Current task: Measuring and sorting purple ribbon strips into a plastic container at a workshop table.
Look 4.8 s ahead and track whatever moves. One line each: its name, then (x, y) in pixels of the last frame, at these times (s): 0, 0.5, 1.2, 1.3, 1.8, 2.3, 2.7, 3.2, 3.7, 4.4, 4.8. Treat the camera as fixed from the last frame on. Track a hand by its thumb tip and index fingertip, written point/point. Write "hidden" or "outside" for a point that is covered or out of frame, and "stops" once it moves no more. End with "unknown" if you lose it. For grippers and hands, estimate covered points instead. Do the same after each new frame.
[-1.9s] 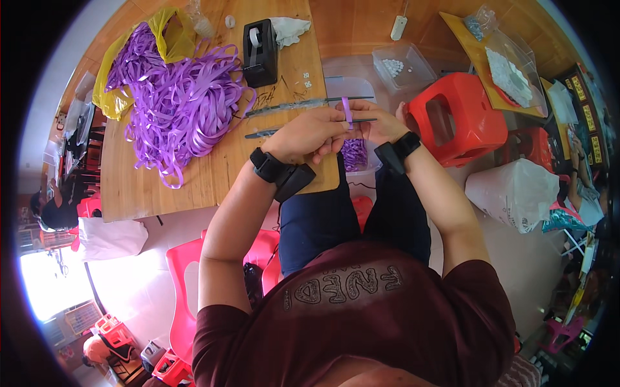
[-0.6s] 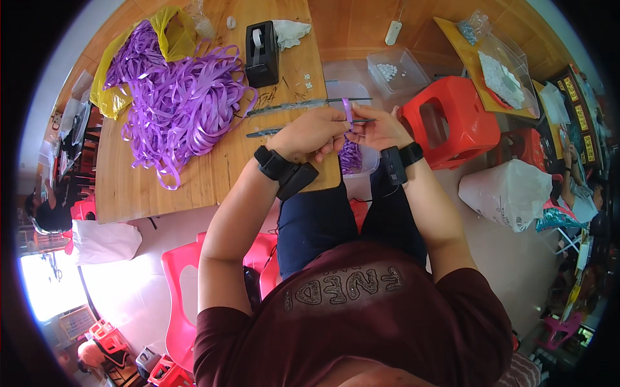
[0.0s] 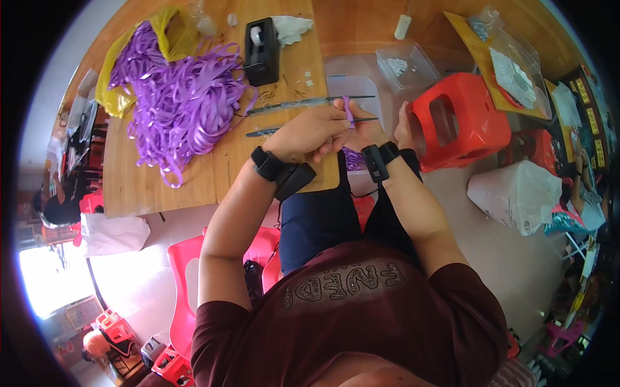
purple ribbon strip: (349, 112) (402, 121) hidden hidden hidden hidden hidden hidden hidden hidden hidden
purple ribbon strip: hidden hidden hidden hidden hidden (259, 178) (341, 220) (382, 183) (387, 146) (370, 99) (358, 106)
left hand: (346, 126)/(341, 140) (200, 159)/(193, 154) (152, 145)/(151, 140) (147, 144)/(145, 139) (124, 160)/(130, 123) (183, 169)/(191, 143) (344, 182)/(347, 175) (381, 189)/(383, 162) (339, 153)/(342, 151) (351, 149)/(354, 132) (352, 111)/(360, 94)
right hand: (354, 102)/(335, 107) (404, 107)/(399, 107) (390, 119)/(386, 108) (386, 120)/(382, 107) (222, 180)/(207, 133) (363, 165)/(347, 162) (363, 170)/(343, 158) (397, 179)/(395, 185) (438, 145)/(431, 147) (383, 92)/(368, 89) (359, 99)/(348, 90)

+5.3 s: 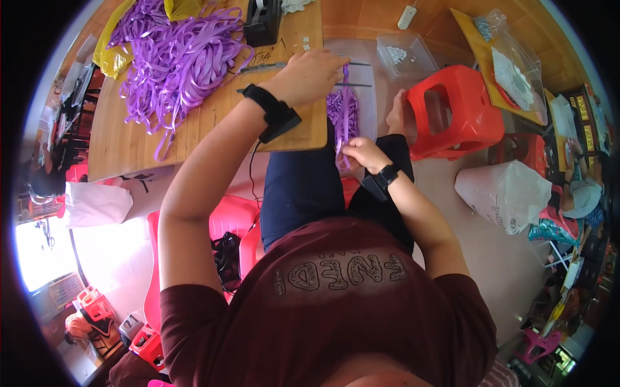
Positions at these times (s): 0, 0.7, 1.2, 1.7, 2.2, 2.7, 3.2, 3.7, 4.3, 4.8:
purple ribbon strip: (345, 114) (340, 128) (340, 130) (341, 135) (340, 134) (343, 142) (343, 139) (345, 145) stops
left hand: (332, 76)/(342, 61) (343, 179)/(336, 171) (337, 185)/(334, 177) (343, 180)/(343, 179) (344, 190)/(337, 192) (347, 206)/(341, 204) (346, 208)/(341, 206) (345, 231)/(345, 224) stops
right hand: (337, 148)/(337, 154) (334, 187)/(336, 192) (337, 186)/(333, 195) (336, 196)/(335, 206) (355, 156)/(348, 158) (336, 87)/(331, 91) (340, 75)/(335, 74) (344, 87)/(338, 90) (351, 167)/(336, 159) (348, 168)/(340, 175)

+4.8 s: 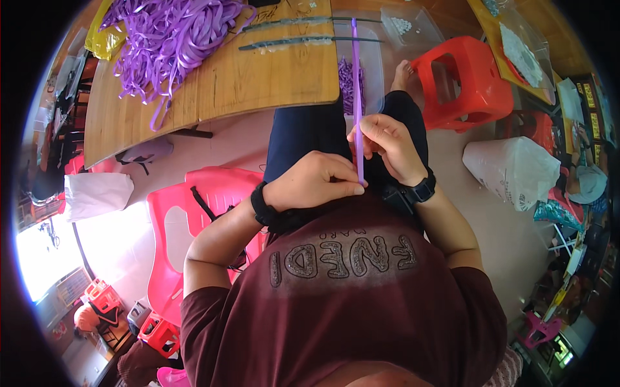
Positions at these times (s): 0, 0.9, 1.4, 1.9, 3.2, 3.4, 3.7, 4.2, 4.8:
purple ribbon strip: (357, 104) (360, 101) (361, 103) (362, 101) (361, 102) (361, 102) (357, 104) (374, 102) outside
left hand: (358, 192)/(361, 185) (358, 185)/(361, 183) (359, 184)/(362, 183) (361, 181)/(362, 180) (363, 187)/(364, 183) (364, 191)/(367, 184) (356, 181)/(364, 190) (363, 199)/(382, 178) (320, 2)/outside
right hand: (365, 126)/(355, 134) (370, 146)/(359, 163) (369, 66)/(358, 73) (363, 85)/(355, 93) (358, 46)/(349, 45) (358, 46)/(347, 49) (356, 48)/(347, 54) (370, 64)/(366, 60) outside

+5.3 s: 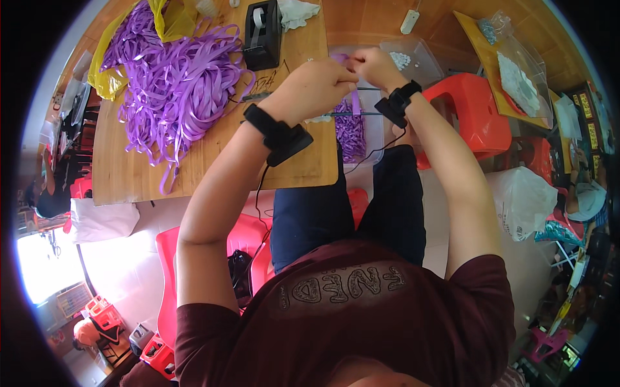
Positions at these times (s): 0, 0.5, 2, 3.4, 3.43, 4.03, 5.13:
purple ribbon strip: (354, 89) (357, 104) (359, 137) (358, 90) (358, 91) (358, 100) (360, 106)
left hand: (353, 87)/(354, 81) (353, 87)/(349, 84) (357, 83)/(350, 82) (357, 80)/(351, 80) (357, 84)/(351, 83) (357, 86)/(350, 85) (359, 120)/(351, 137)
right hand: (350, 63)/(348, 61) (359, 115)/(356, 119) (357, 194)/(353, 186) (355, 68)/(351, 65) (355, 70)/(351, 67) (355, 115)/(347, 113) (272, 28)/(280, 34)

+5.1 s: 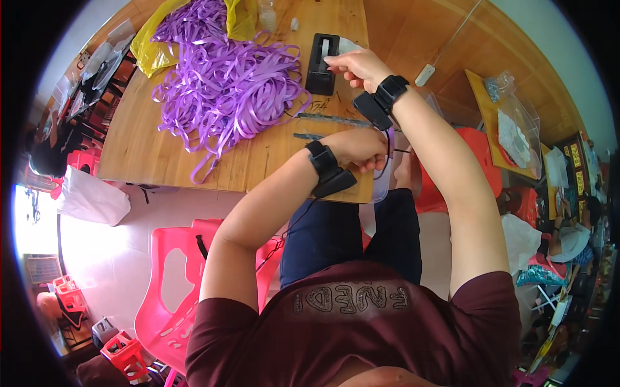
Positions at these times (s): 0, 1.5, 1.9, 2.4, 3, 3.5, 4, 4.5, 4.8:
small piece of clear tape: (325, 59) (389, 136) (387, 137) hidden hidden hidden hidden hidden hidden
right hand: (328, 61)/(332, 68) (391, 134)/(397, 135) (390, 137)/(403, 134) (397, 137)/(388, 135) (399, 143)/(397, 147) (382, 138)/(371, 138) (399, 121)/(379, 134) (394, 134)/(389, 138) (383, 138)/(371, 144)

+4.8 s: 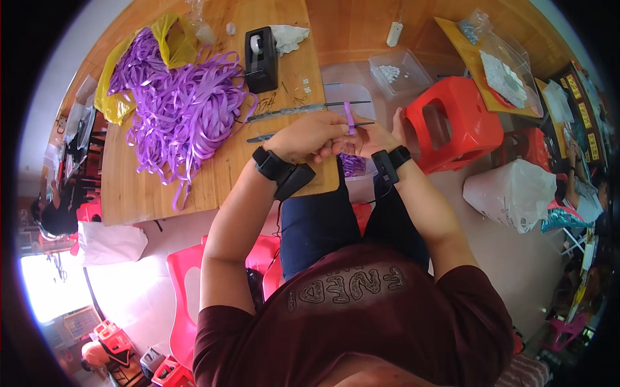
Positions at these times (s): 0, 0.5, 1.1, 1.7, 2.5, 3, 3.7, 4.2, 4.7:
purple ribbon strip: (349, 117) (393, 111) hidden hidden hidden hidden hidden hidden hidden
purple ribbon strip: hidden hidden hidden hidden hidden hidden (315, 129) (403, 156) (361, 107)
left hand: (345, 129)/(346, 138) (283, 127)/(290, 117) (184, 85)/(184, 88) (264, 151)/(259, 143) (214, 106)/(208, 101) (214, 105)/(211, 100) (295, 158)/(292, 142) (388, 206)/(400, 189) (350, 129)/(356, 121)
right hand: (348, 114)/(338, 124) (397, 103)/(391, 109) (385, 106)/(386, 98) (354, 140)/(347, 134) (331, 179)/(326, 174) (277, 158)/(276, 151) (342, 113)/(328, 98) (408, 120)/(401, 109) (358, 94)/(346, 88)

